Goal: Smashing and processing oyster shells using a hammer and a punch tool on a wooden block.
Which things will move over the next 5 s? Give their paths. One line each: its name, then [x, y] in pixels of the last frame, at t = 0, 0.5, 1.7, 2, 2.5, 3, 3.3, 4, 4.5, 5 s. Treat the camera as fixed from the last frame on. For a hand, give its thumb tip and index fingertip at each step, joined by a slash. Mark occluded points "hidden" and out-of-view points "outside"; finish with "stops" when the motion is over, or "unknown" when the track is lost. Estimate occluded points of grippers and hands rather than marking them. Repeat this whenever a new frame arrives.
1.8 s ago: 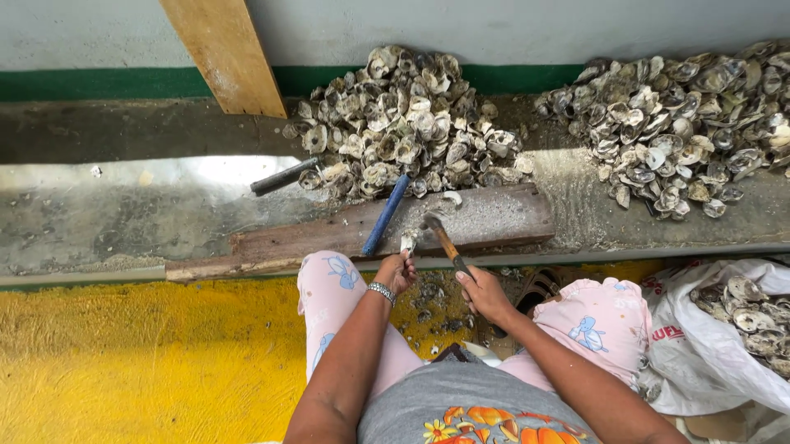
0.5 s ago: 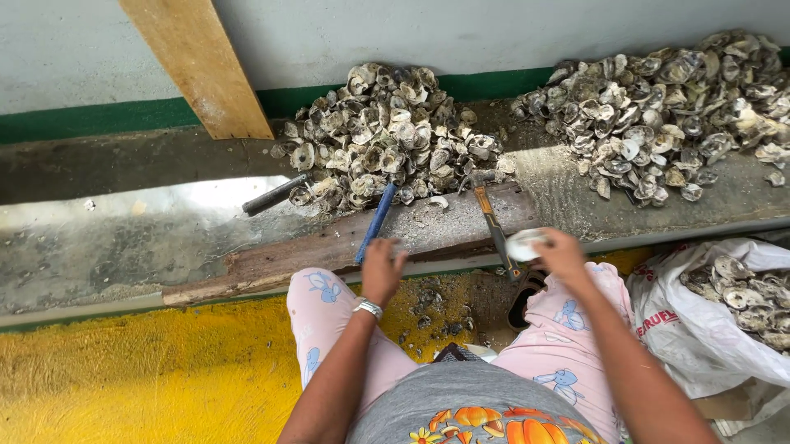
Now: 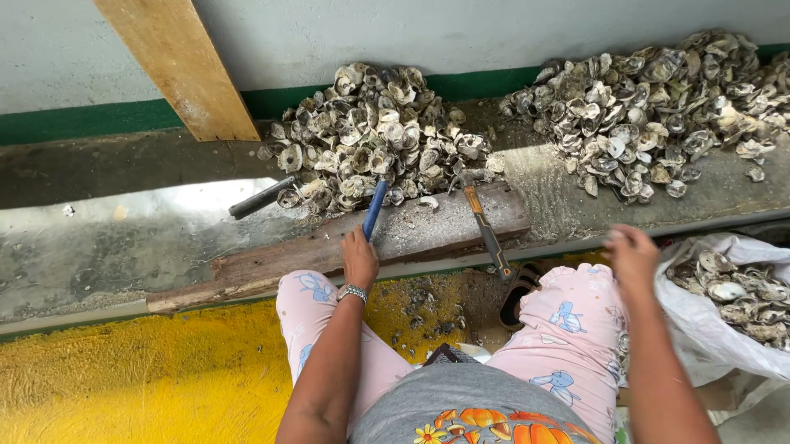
claw hammer with orange and black handle: [483, 224] [478, 213] [458, 212] [463, 211] [481, 202] [487, 202] stops
blue-handled punch tool: [373, 211] [406, 213] [406, 217] [408, 219] [409, 223] [385, 229] [425, 250] [384, 239] [352, 228] [361, 223]
small pale oyster shell: [428, 202] [428, 202] [428, 202] [428, 202] [428, 208] [428, 214] [459, 220] hidden hidden hidden
left hand: [370, 243]/[359, 226] [399, 239]/[395, 223] [397, 237]/[393, 229] [399, 237]/[396, 229] [395, 244]/[394, 234] [376, 253]/[371, 244] [408, 269]/[410, 263] [376, 258]/[378, 253] [356, 249]/[361, 256] [364, 246]/[366, 248]
right hand: [613, 235]/[614, 229] [486, 248]/[498, 229] [464, 254]/[465, 243] [471, 251]/[473, 247] [474, 223]/[486, 208] [432, 206]/[432, 204] [460, 219]/[459, 215] [705, 274]/[697, 278] [520, 212]/[515, 207] [427, 174]/[443, 145]

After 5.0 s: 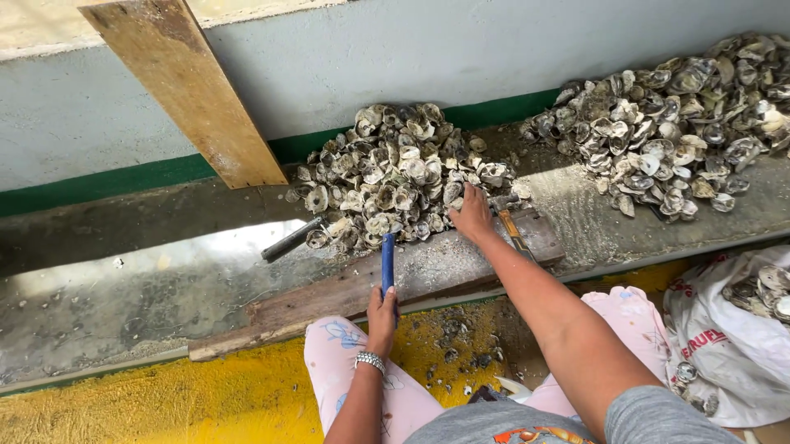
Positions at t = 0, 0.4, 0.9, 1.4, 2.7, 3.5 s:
round grey-white oyster shell: [454, 197] [459, 203] [472, 219] [452, 206] [459, 263] [459, 263]
right hand: [452, 209]/[466, 180] [454, 212]/[468, 184] [467, 223]/[469, 212] [451, 217]/[454, 194] unknown

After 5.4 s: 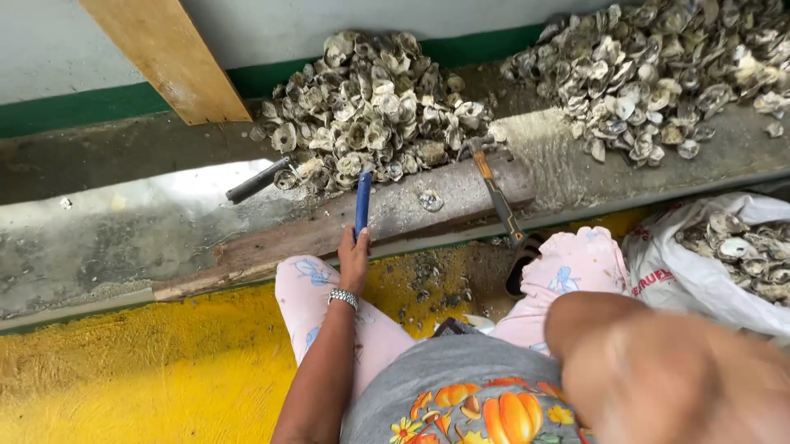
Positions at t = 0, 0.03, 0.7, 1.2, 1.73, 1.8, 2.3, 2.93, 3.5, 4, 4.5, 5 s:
claw hammer with orange and black handle: [495, 190] [495, 190] [490, 198] [478, 212] [491, 206] [466, 216] [457, 220] [493, 189] stops
blue-handled punch tool: [362, 205] [364, 205] [409, 226] [408, 223] [411, 219] [412, 218] [410, 218] [398, 219] [401, 238] [404, 238] [405, 242] [350, 229]
round grey-white oyster shell: [430, 200] [430, 200] [430, 200] [430, 200] [430, 200] [430, 200] [430, 200] [430, 200] [431, 218] [436, 223] [444, 225] [575, 201]
left hand: [366, 230]/[366, 229] [366, 231]/[366, 230] [404, 243]/[396, 238] [403, 241]/[395, 234] [404, 240]/[394, 232] [405, 241]/[394, 233] [404, 242]/[395, 236] [400, 242]/[399, 244] [398, 262]/[390, 253] [402, 264]/[398, 253] [395, 265]/[389, 249] [360, 250]/[356, 244]
right hand: [496, 159]/[478, 132] [496, 159]/[478, 132] [492, 232]/[507, 209] [485, 252]/[487, 241] [486, 254]/[488, 239] [478, 257]/[481, 247] [472, 260]/[475, 257] [493, 223]/[506, 212] [432, 220]/[434, 230] [437, 224]/[443, 234] [445, 227]/[445, 235] [581, 211]/[580, 206]

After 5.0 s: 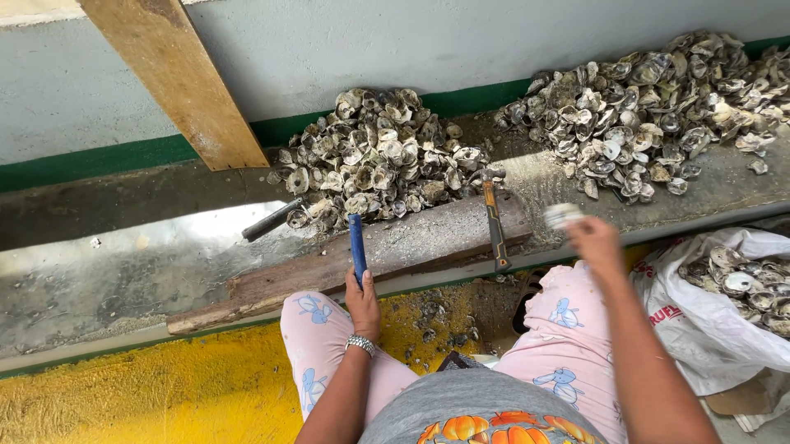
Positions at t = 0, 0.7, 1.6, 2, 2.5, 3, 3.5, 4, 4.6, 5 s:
claw hammer with orange and black handle: [494, 220] [494, 220] [494, 220] [494, 220] [494, 220] [492, 203] [443, 233] [441, 237] [438, 244] [454, 233]
blue-handled punch tool: [358, 249] [361, 245] [356, 240] [364, 227] [363, 236] stops
rough beige oyster shell: hidden hidden [405, 140] [433, 194] [423, 244] [409, 242] [405, 233] [404, 232] [406, 233] [397, 233]
left hand: [368, 269]/[364, 264] [370, 266]/[366, 264] [367, 263]/[367, 264] [369, 254]/[362, 249] [422, 258]/[415, 245] [406, 249]/[407, 241] [402, 239]/[403, 232] [403, 240]/[403, 234] stops
right hand: [572, 228]/[572, 225] [504, 215]/[502, 214] [417, 146]/[414, 142] [447, 202]/[442, 198] [432, 246]/[432, 245] [487, 220]/[498, 212] [445, 247]/[446, 253] [442, 248]/[444, 256] [439, 253]/[444, 257] [454, 240]/[459, 247]

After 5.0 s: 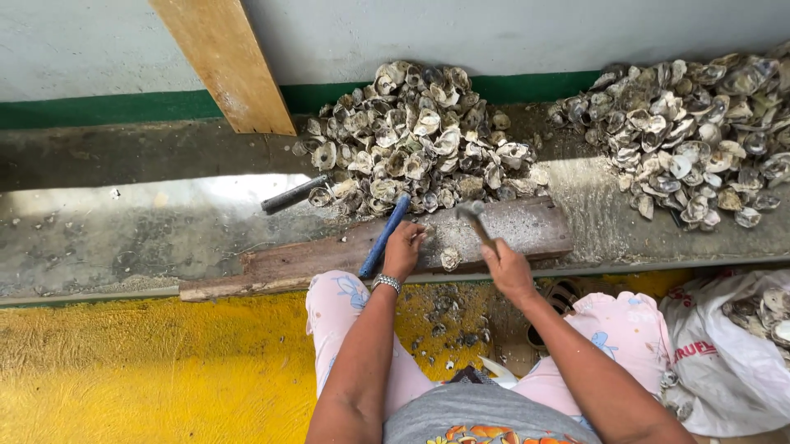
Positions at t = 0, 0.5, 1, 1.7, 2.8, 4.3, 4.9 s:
claw hammer with orange and black handle: [484, 237] [519, 230] [518, 231] [516, 269] [491, 284] [475, 278] [478, 276]
blue-handled punch tool: [384, 236] [384, 236] [384, 236] [388, 233] [423, 270] stops
small cupped grey oyster shell: [449, 258] [453, 255] [465, 233] stops
left hand: [424, 235]/[422, 229] [447, 268]/[456, 249] [462, 235]/[462, 222] [379, 255]/[371, 242] [412, 275]/[419, 283] [406, 276]/[406, 284] [410, 279]/[408, 283]
right hand: [484, 245]/[487, 253] [517, 250]/[530, 236] [512, 249]/[524, 232] [503, 274]/[507, 247] [488, 297]/[490, 271] [481, 300]/[485, 274] [478, 296]/[478, 276]

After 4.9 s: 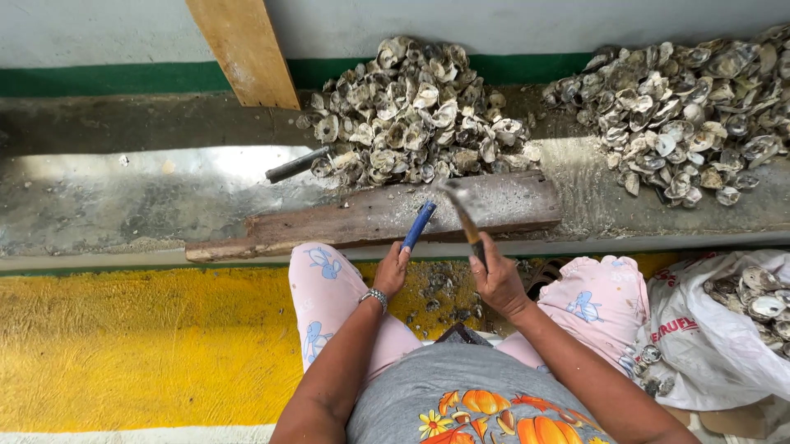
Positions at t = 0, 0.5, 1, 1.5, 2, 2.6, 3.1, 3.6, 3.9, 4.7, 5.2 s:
claw hammer with orange and black handle: [470, 232] [460, 230] [519, 197] [527, 211] [527, 211] [527, 211] [527, 211] [528, 196] [532, 204] [490, 220] [492, 216]
blue-handled punch tool: [416, 228] [416, 228] [423, 232] [434, 241] [370, 212] [414, 214] [416, 207] [438, 208] [446, 209] stops
rough beige oyster shell: [431, 207] [431, 207] [431, 207] [462, 230] [483, 218] [592, 224] hidden hidden hidden hidden hidden
left hand: [407, 248]/[405, 253] [408, 247]/[404, 254] [409, 246]/[415, 253] [419, 249]/[422, 261] [367, 222]/[381, 231] [401, 234]/[406, 237] [405, 226]/[410, 233] [426, 223]/[429, 228] [434, 222]/[430, 227] stops
right hand: [471, 257]/[472, 239] [471, 254]/[472, 240] [513, 212]/[519, 208] [453, 243]/[453, 221] [474, 223]/[469, 201] [586, 219]/[580, 202] [590, 205]/[585, 198] [523, 218]/[545, 194] [525, 227]/[535, 228] [502, 251]/[509, 239] [496, 246]/[504, 243]

